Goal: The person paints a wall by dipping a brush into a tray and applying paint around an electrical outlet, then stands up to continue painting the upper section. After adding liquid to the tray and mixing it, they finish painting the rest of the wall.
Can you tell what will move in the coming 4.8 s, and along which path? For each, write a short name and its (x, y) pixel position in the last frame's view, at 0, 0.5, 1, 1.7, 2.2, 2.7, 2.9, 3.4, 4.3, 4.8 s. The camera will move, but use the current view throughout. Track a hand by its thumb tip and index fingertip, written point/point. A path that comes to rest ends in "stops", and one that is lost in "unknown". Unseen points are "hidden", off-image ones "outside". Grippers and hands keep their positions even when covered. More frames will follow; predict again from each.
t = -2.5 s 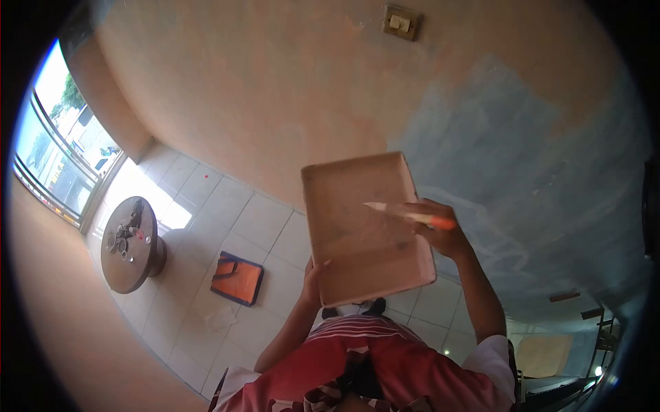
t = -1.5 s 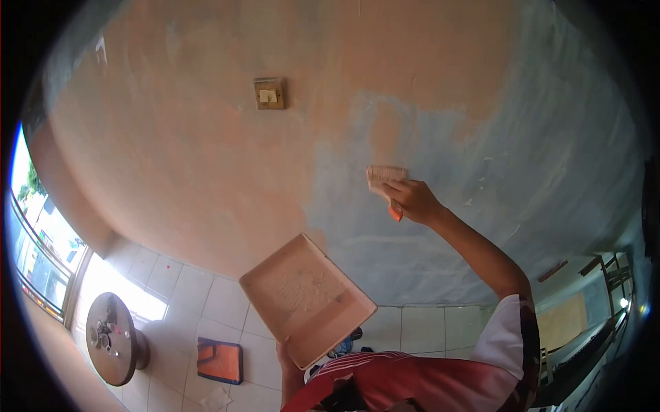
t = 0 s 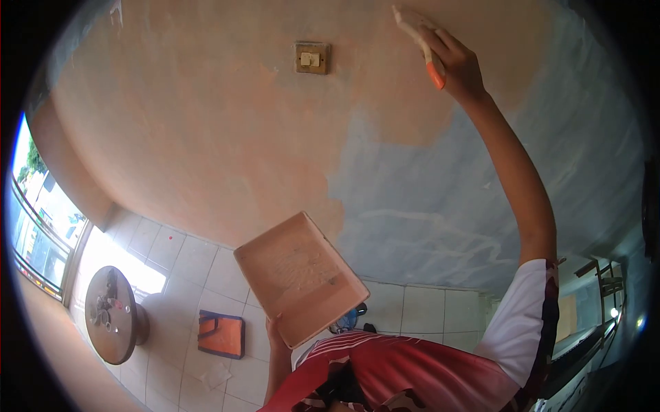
peach rectangular paint tray: (300, 278) (295, 280) (285, 292) (278, 292) (285, 286) (281, 298) (274, 306) (282, 290) (304, 286) (305, 282)
paintbrush with orange-tipped handle: (423, 43) (371, 82) (363, 126) (387, 90) (362, 143) (361, 180) (414, 116) (422, 148) (434, 153) (479, 109)
left hand: (279, 316)/(278, 300) (275, 320)/(274, 303) (268, 331)/(267, 316) (261, 332)/(259, 316) (266, 327)/(266, 311) (266, 339)/(264, 324) (262, 346)/(260, 331) (266, 330)/(265, 313) (283, 324)/(282, 308) (281, 320)/(282, 303)
right hand: (429, 58)/(418, 35) (376, 104)/(364, 86) (368, 133)/(357, 119) (385, 104)/(376, 88) (367, 147)/(357, 132) (361, 179)/(354, 171) (409, 130)/(404, 115) (428, 154)/(417, 138) (436, 165)/(432, 152) (475, 122)/(475, 109)

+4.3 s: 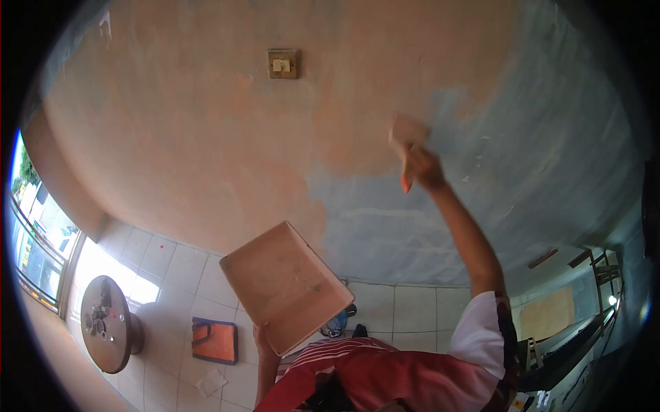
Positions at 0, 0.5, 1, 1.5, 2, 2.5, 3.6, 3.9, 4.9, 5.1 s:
peach rectangular paint tray: (286, 286) (286, 282) (288, 284) (263, 297) (326, 225) (316, 309) (308, 294) (300, 296) (342, 278) (359, 271)
paintbrush with orange-tipped handle: (407, 148) (448, 101) (375, 226) (325, 288) (410, 291) (438, 310) (339, 318) (314, 336) (422, 270) (474, 209)
left hand: (266, 324)/(266, 309) (264, 320)/(264, 304) (265, 321)/(265, 306) (264, 331)/(266, 321) (311, 319)/(311, 307) (338, 331)/(330, 318) (280, 330)/(283, 319) (271, 331)/(276, 320) (306, 305)/(315, 297) (326, 302)/(334, 292)
right hand: (410, 160)/(404, 147) (446, 114)/(444, 101) (374, 232)/(365, 219) (341, 317)/(333, 316) (433, 315)/(457, 298) (454, 340)/(468, 310) (342, 328)/(319, 318) (320, 335)/(300, 332) (412, 271)/(404, 264) (468, 212)/(467, 199)

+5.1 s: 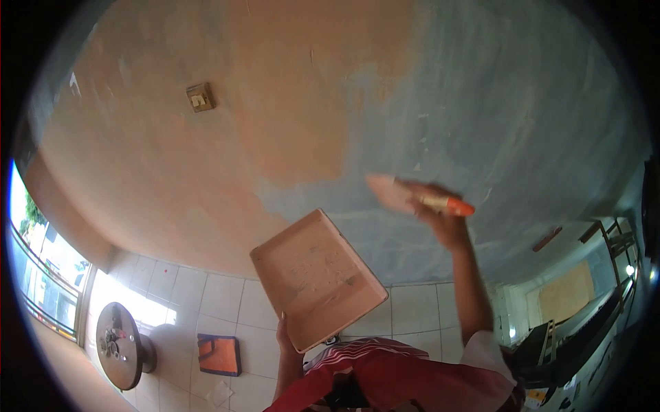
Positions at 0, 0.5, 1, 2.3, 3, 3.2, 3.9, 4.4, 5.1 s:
peach rectangular paint tray: (317, 279) (306, 290) (282, 291) (241, 305) (236, 308) (237, 313) (242, 314) (270, 307) (297, 311)
paintbrush with orange-tipped handle: (418, 198) (361, 166) (389, 29) (343, 33) (355, 99) (367, 56) (373, 59) (349, 191) (367, 211)
left hand: (281, 313)/(293, 302) (287, 328)/(296, 312) (260, 328)/(269, 314) (219, 340)/(232, 328) (213, 342)/(225, 329) (214, 346)/(226, 334) (222, 351)/(232, 337) (257, 351)/(263, 334) (284, 353)/(290, 337)
right hand: (408, 202)/(406, 186) (369, 166)/(358, 154) (392, 43)/(378, 25) (338, 51)/(323, 39) (352, 104)/(336, 93) (364, 68)/(348, 51) (370, 72)/(357, 51) (350, 189)/(344, 180) (370, 210)/(367, 204)

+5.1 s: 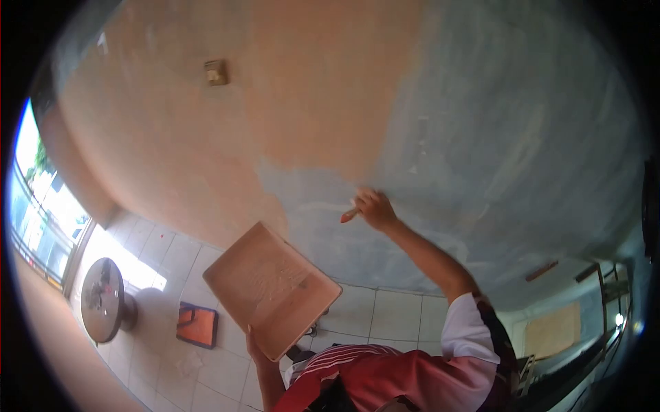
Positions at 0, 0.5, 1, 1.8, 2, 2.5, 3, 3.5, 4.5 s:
peach rectangular paint tray: (270, 289) (242, 288) (226, 276) (253, 267) (261, 271) (302, 265) (328, 267) (324, 255) (292, 248)
paintbrush with orange-tipped handle: (356, 208) (355, 193) (226, 280) (262, 271) (275, 275) (339, 270) outside outside (389, 16)
left hand: (249, 326)/(259, 312) (220, 330)/(225, 316) (207, 308)/(214, 299) (219, 291)/(232, 286) (223, 290)/(238, 286) (260, 288)/(274, 281) (296, 300)/(310, 291) (294, 290)/(306, 280) (256, 278)/(274, 276)
right hand: (359, 208)/(357, 202) (348, 192)/(353, 182) (229, 286)/(217, 274) (259, 278)/(261, 263) (272, 286)/(271, 271) (342, 281)/(337, 264) outside outside (398, 14)/(393, 5)

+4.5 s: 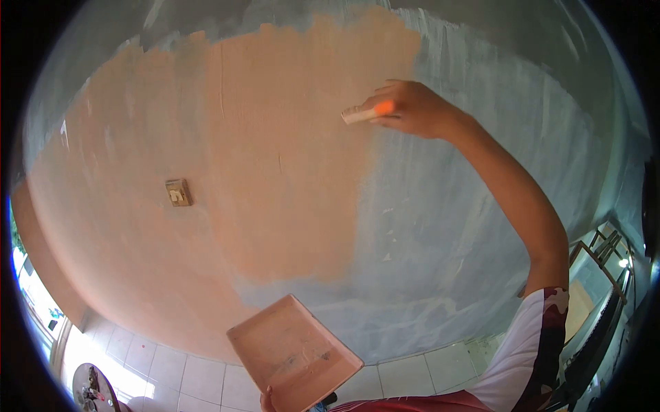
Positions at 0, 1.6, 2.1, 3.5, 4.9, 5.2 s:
peach rectangular paint tray: (294, 353) (320, 368) (328, 375) (271, 403) outside (283, 408)
paintbrush with orange-tipped handle: (367, 111) (396, 124) hidden (377, 258) (365, 288) (377, 188)
left hand: (266, 388)/(282, 382) (305, 405)/(309, 393) outside/(319, 400) outside outside outside
right hand: (377, 108)/(370, 97) (397, 127)/(389, 118) (414, 62)/(410, 53) (376, 254)/(368, 246) (365, 285)/(359, 282) (371, 202)/(368, 187)

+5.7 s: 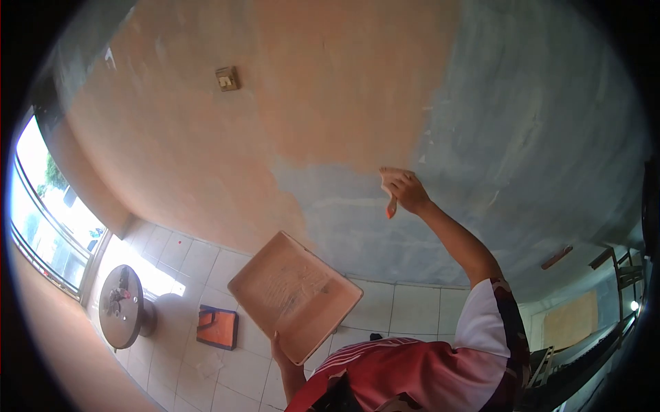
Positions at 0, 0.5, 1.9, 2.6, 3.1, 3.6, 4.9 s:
peach rectangular paint tray: (294, 296) (276, 315) (285, 301) (260, 314) (258, 314) (274, 306) (368, 281)
paintbrush with orange-tipped handle: (392, 190) (431, 67) (369, 120) (357, 138) (367, 254) (385, 256) (418, 259)
left hand: (274, 333)/(281, 322) (257, 350)/(263, 338) (268, 338)/(274, 325) (247, 351)/(251, 338) (248, 350)/(250, 338) (259, 342)/(264, 332) (346, 320)/(348, 306)
right hand: (393, 188)/(387, 182) (434, 79)/(432, 64) (376, 124)/(371, 115) (364, 142)/(354, 133) (369, 243)/(370, 247) (397, 252)/(389, 245) (420, 262)/(413, 258)

